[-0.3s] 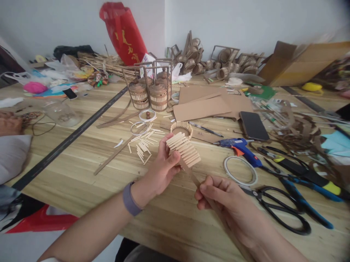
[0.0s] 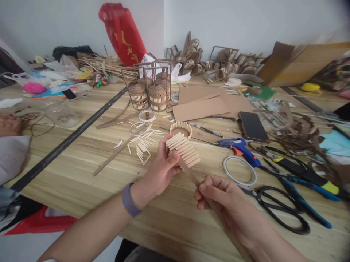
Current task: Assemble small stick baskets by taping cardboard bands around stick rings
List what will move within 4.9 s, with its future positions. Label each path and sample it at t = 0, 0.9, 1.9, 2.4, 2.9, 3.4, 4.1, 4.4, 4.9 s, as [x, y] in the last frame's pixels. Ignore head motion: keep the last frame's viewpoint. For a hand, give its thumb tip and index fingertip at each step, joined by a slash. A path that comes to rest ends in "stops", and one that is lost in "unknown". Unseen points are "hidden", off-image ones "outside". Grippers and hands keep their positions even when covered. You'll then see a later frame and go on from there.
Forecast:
tall stick ring basket: [183, 151] [185, 153] [189, 160] [190, 160] [191, 162] [192, 162] [197, 160] [184, 145] [187, 151]
brown cardboard band: [209, 198] [206, 201] [190, 181] [192, 179] [185, 178] [184, 178] [188, 175] [188, 167] [193, 169]
left hand: [181, 150]/[176, 137] [180, 145]/[177, 138] [182, 149]/[182, 141] [180, 152]/[182, 141] [177, 148]/[185, 148] [173, 145]/[178, 141] [200, 182]/[185, 138] [182, 154]/[172, 131] [179, 153]/[183, 142]
right hand: [196, 185]/[205, 196] [193, 184]/[200, 196] [190, 179]/[194, 187] [193, 178]/[195, 185] [193, 180]/[196, 182] [192, 181]/[198, 186] [195, 180]/[202, 189] [199, 177]/[202, 176] [205, 173]/[206, 179]

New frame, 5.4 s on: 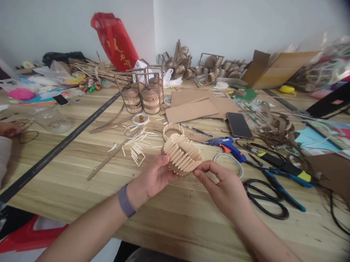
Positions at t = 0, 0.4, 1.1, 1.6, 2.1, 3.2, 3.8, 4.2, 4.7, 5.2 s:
tall stick ring basket: [182, 154] [184, 155] [186, 154] [185, 152] [181, 153] [182, 155] [176, 149] [167, 140] [177, 150] [182, 157]
brown cardboard band: [183, 172] [182, 174] [182, 174] [185, 168] [180, 168] [193, 179] [183, 168] [179, 160] [180, 167] [179, 176]
left hand: [172, 155]/[181, 152] [172, 157]/[182, 154] [173, 157]/[184, 152] [177, 158]/[172, 142] [186, 169]/[170, 141] [189, 171]/[173, 142] [181, 159]/[165, 137] [160, 140]/[164, 136] [163, 147]/[174, 145] [165, 148]/[181, 151]
right hand: [195, 169]/[196, 176] [195, 169]/[197, 178] [196, 169]/[198, 174] [193, 167]/[195, 172] [190, 173]/[189, 176] [187, 173]/[188, 179] [186, 173]/[189, 169] [194, 168]/[195, 170] [195, 167]/[196, 170] [192, 172]/[195, 177]

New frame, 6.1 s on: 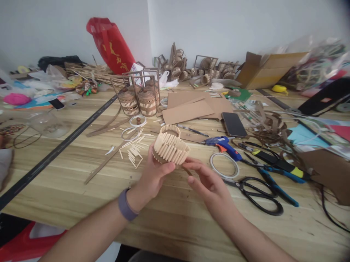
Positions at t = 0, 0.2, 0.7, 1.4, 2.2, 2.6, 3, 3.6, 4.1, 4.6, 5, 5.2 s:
tall stick ring basket: [171, 149] [169, 147] [168, 148] [176, 155] [178, 159] [181, 157] [183, 161] [197, 185] [201, 189] [184, 164] [167, 141] [152, 130]
brown cardboard band: [176, 164] [173, 163] [176, 165] [178, 175] [179, 178] [182, 171] [189, 174] [198, 207] [198, 214] [186, 179] [175, 150] [158, 141]
left hand: [177, 163]/[165, 141] [172, 159]/[164, 138] [166, 155]/[170, 143] [177, 170]/[178, 150] [168, 165]/[186, 160] [170, 164]/[186, 158] [181, 183]/[176, 143] [180, 227]/[194, 156] [178, 232]/[200, 162] [166, 192]/[184, 145] [169, 157]/[159, 129] [164, 138]/[140, 123]
right hand: [186, 176]/[183, 168] [189, 179]/[181, 165] [187, 178]/[191, 178] [188, 169]/[188, 175] [184, 178]/[193, 177] [195, 169]/[199, 172] [202, 163]/[201, 171] [193, 142]/[193, 145] [170, 137]/[170, 139] [165, 131]/[164, 133] [176, 133]/[173, 130] [185, 134]/[183, 133]

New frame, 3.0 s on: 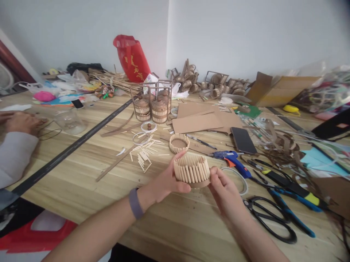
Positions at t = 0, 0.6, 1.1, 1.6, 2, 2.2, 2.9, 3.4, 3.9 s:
tall stick ring basket: [192, 170] [206, 196] [210, 201] [195, 173] [179, 149] [164, 137] [169, 130] [168, 128] [178, 152]
brown cardboard band: [198, 184] [206, 219] [206, 226] [196, 188] [186, 159] [168, 148] [171, 139] [170, 136] [178, 166]
left hand: [192, 191]/[186, 152] [189, 236]/[203, 167] [186, 241]/[208, 174] [178, 198]/[194, 155] [181, 165]/[171, 137] [175, 146]/[153, 130] [175, 138]/[159, 122] [175, 136]/[159, 120] [184, 164]/[166, 137]
right hand: [211, 174]/[209, 183] [202, 153]/[202, 156] [179, 146]/[178, 148] [174, 139]/[173, 141] [185, 142]/[181, 138] [194, 144]/[191, 143] [202, 129]/[203, 127] [178, 135]/[173, 132] [175, 139]/[171, 136]

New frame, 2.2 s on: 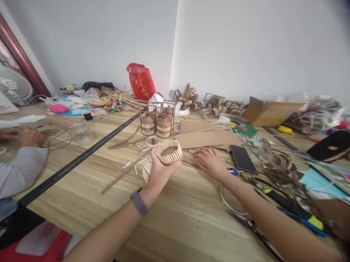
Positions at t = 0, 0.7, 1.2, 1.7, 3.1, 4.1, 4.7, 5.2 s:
tall stick ring basket: [169, 152] [173, 145] [173, 142] [183, 165] [205, 190] stops
short stick ring basket: [181, 157] [181, 157] [181, 157] [181, 157] [182, 177] stops
brown cardboard band: [173, 162] [174, 154] [174, 151] [182, 180] hidden hidden hidden hidden
brown cardboard band: hidden hidden hidden hidden [278, 166] [224, 242] [209, 244] [223, 251]
left hand: [179, 161]/[159, 144] [179, 153]/[164, 137] [178, 151]/[164, 135] [188, 180]/[171, 152] [187, 189]/[189, 175] [206, 232]/[198, 241] [169, 221]/[163, 228] [179, 238]/[180, 245]
right hand: [196, 160]/[193, 159] [204, 145]/[204, 144] [181, 150]/[176, 147] [178, 154]/[174, 150] [280, 158]/[276, 158] [244, 252]/[223, 237] outside outside

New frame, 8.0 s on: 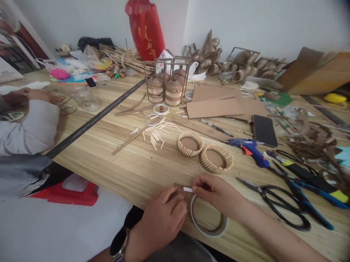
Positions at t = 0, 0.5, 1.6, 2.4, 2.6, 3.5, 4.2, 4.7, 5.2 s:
white tape roll: [209, 215] [203, 211] [202, 212] [202, 212] [201, 212] [241, 218] [243, 221] [244, 225] [244, 229]
left hand: [183, 209]/[186, 207] [183, 209]/[185, 206] [179, 208]/[181, 207] [178, 203]/[181, 200] [179, 203]/[181, 200] [179, 200]/[186, 188] [178, 199]/[185, 188] [186, 186]/[185, 187] [187, 190]/[186, 195]
right hand: [193, 187]/[196, 195] [186, 183]/[186, 188] [187, 184]/[188, 189] [187, 183]/[188, 189] [187, 183]/[187, 188] [208, 193]/[220, 200] [210, 196]/[217, 199] [213, 197]/[218, 201] [213, 198]/[219, 203]

